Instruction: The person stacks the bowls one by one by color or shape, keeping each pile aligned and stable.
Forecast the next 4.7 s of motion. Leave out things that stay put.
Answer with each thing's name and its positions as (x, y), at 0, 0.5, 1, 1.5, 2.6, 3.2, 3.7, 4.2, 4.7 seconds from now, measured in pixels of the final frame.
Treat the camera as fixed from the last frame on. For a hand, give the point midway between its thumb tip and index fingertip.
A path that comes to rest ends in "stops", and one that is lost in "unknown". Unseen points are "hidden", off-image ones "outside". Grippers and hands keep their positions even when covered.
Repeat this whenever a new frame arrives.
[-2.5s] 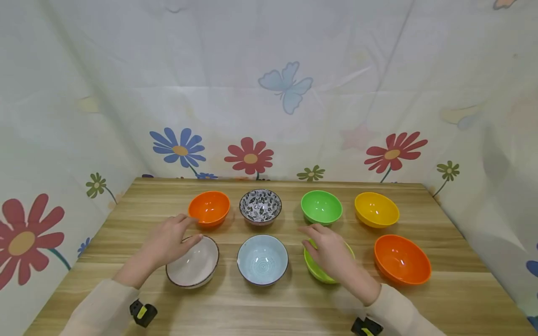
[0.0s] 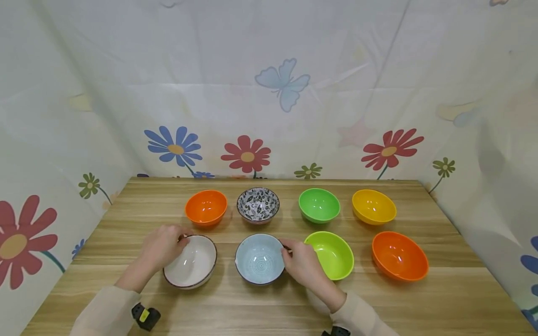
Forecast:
white ceramic bowl with brown rim: (191, 261) (191, 261) (191, 261) (192, 259) (207, 242) (222, 238) (234, 238) (249, 242) (256, 249)
left hand: (197, 236) (195, 235) (194, 236) (194, 235) (206, 219) (217, 214) (229, 215) (242, 219) (248, 225)

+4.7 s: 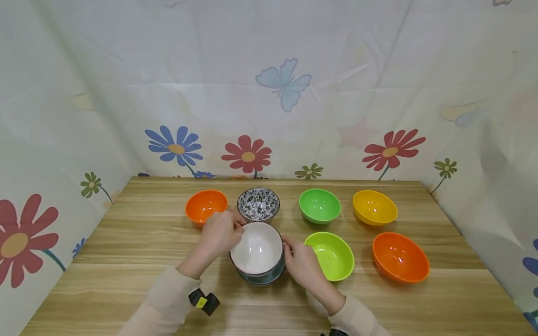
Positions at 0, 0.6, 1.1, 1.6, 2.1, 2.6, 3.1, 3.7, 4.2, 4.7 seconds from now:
left hand: (248, 225) (252, 231) (253, 231) (253, 233) (253, 232) (253, 232) (250, 228) (244, 235) (245, 239) (246, 239)

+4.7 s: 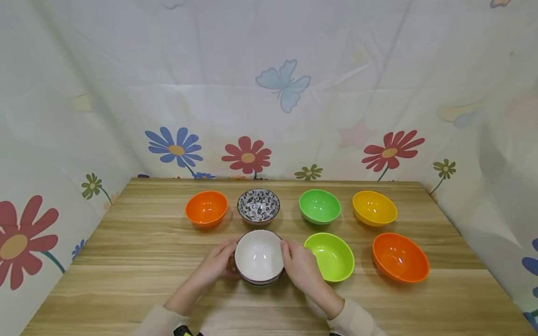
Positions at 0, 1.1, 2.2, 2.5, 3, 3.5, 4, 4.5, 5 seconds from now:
right hand: (284, 242) (284, 241) (283, 234) (285, 237) (291, 240) (305, 238) (320, 234) (335, 234) (345, 238)

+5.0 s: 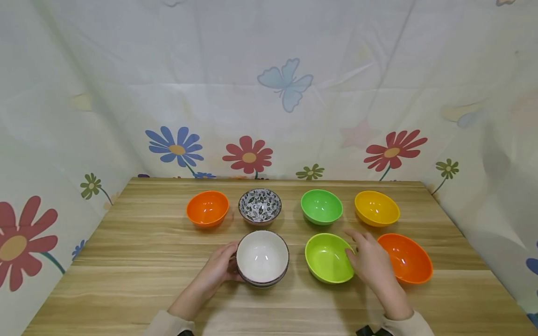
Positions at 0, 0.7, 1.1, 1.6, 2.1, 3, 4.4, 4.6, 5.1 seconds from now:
lime green plastic bowl: (330, 258) (330, 258) (330, 258) (330, 258) (330, 258) (328, 252) (311, 230) (307, 230) (294, 229)
right hand: (348, 239) (351, 244) (350, 245) (351, 245) (351, 245) (350, 240) (332, 211) (327, 210) (315, 209)

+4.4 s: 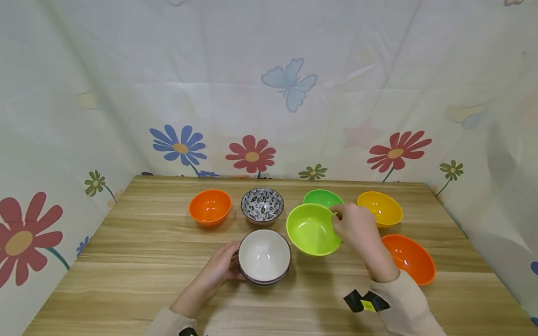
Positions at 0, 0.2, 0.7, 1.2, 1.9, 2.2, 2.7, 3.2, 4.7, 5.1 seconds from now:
lime green plastic bowl: (314, 230) (309, 229) (297, 229) (287, 234) (271, 244) (267, 247) (265, 251) stops
right hand: (334, 211) (330, 210) (317, 209) (307, 213) (291, 223) (287, 225) (285, 228) stops

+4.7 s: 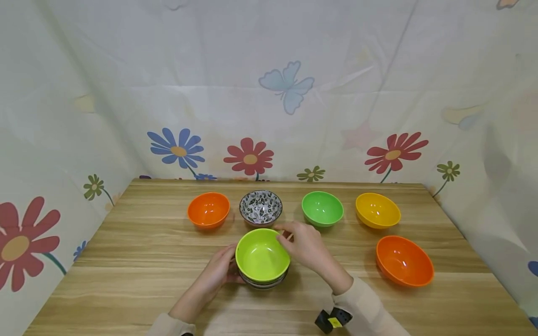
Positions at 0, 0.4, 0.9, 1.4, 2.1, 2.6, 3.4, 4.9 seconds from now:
right hand: (280, 231) (282, 232) (288, 235) (301, 238) (339, 241) (362, 240) (392, 238) (422, 247)

